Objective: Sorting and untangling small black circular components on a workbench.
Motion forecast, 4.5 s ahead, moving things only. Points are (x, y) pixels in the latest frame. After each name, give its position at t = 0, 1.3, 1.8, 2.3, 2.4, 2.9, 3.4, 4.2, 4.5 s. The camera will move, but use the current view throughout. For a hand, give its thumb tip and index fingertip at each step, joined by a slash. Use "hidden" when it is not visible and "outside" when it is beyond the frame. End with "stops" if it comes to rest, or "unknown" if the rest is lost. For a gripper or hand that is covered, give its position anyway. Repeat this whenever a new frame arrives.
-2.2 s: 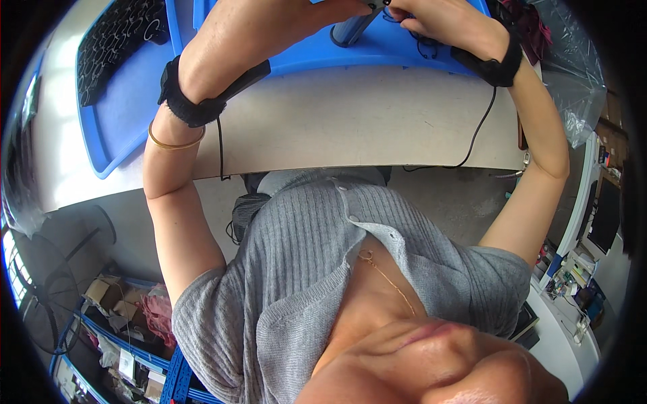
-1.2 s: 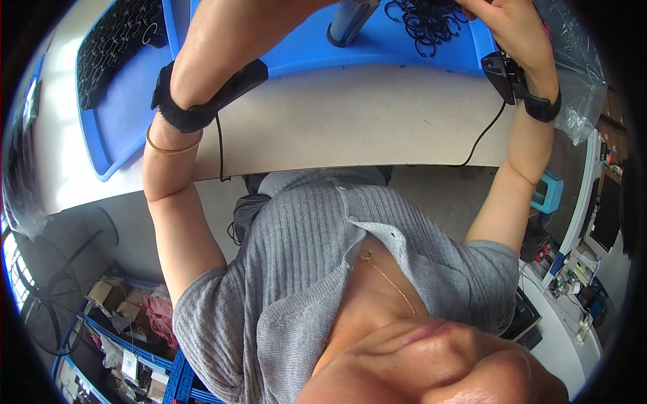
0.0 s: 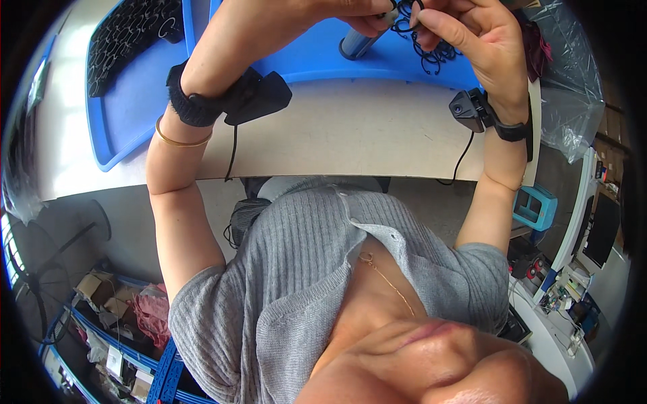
bunch of black plastic ring hooks: (406, 12) (402, 20) (398, 21) (399, 22) (399, 22) (396, 21) hidden hidden hidden
left hand: (379, 3)/outside (376, 27)/outside (374, 26)/outside (375, 29)/outside (373, 29)/outside (372, 27)/outside (375, 20)/outside (372, 10)/outside (369, 6)/outside
right hand: (424, 12)/outside (424, 11)/outside (406, 24)/(394, 2) (407, 26)/(394, 1) (406, 27)/(393, 2) (414, 21)/outside (447, 1)/outside (406, 28)/(411, 17) (420, 14)/(422, 7)

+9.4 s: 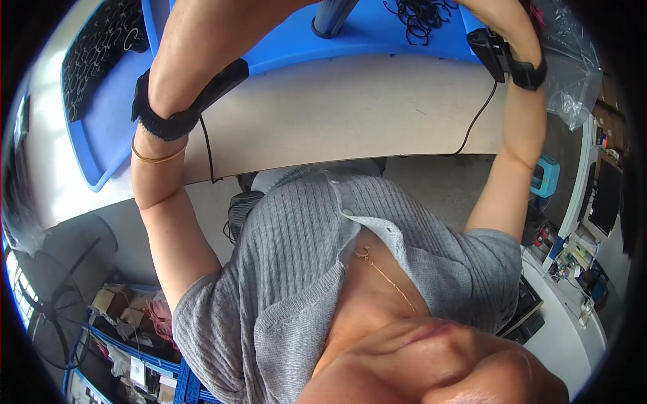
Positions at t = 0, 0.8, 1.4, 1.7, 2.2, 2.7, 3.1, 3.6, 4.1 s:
right hand: outside (419, 10)/(430, 7) outside outside outside outside outside outside outside

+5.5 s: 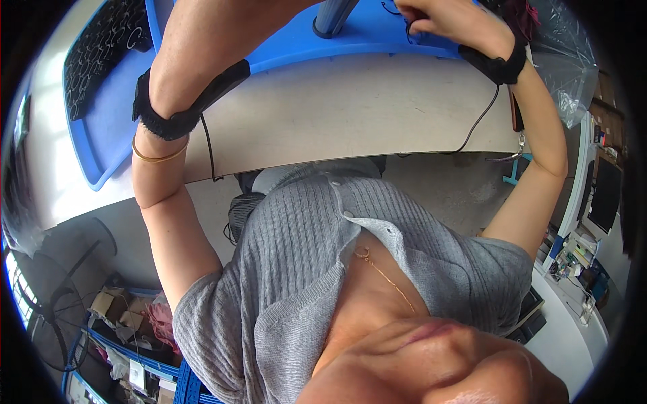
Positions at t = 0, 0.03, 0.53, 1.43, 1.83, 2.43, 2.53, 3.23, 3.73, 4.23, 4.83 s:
right hand: (415, 28)/(416, 14) (417, 24)/(420, 11) outside outside outside outside outside outside outside outside outside

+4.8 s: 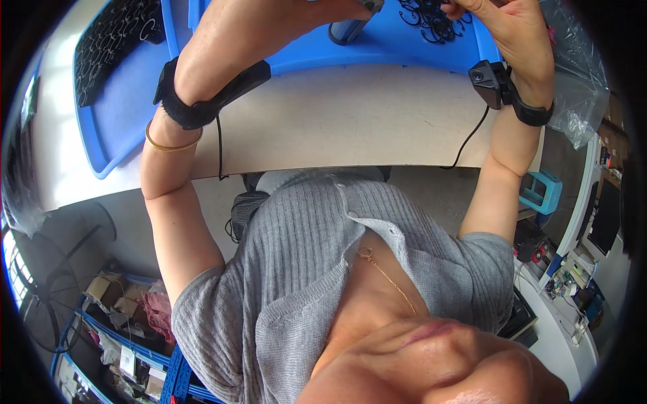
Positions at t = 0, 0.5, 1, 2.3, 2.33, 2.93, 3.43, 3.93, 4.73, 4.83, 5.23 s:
left hand: (361, 3)/outside outside outside (365, 2)/outside (364, 2)/outside (356, 3)/outside (356, 3)/outside (355, 13)/outside (354, 4)/outside (358, 6)/outside (360, 5)/outside
right hand: outside outside outside outside outside outside outside outside (439, 33)/(454, 19) (438, 37)/(456, 24) (437, 35)/(447, 27)

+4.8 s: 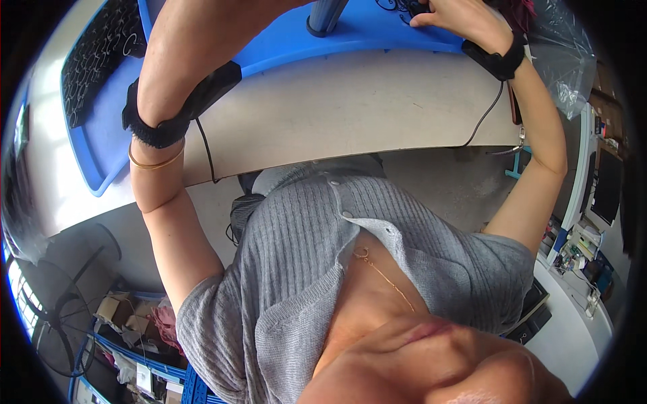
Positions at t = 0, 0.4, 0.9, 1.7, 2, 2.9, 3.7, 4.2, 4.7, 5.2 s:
bunch of black plastic ring hooks: hidden hidden hidden (440, 31) (442, 45) outside outside hidden hidden hidden
left hand: outside outside outside (396, 20)/outside (411, 43)/outside outside outside outside (333, 2)/outside outside
right hand: (419, 20)/(436, 6) (418, 18)/(426, 9) outside (449, 22)/outside (448, 30)/(451, 7) outside outside outside outside (423, 14)/outside

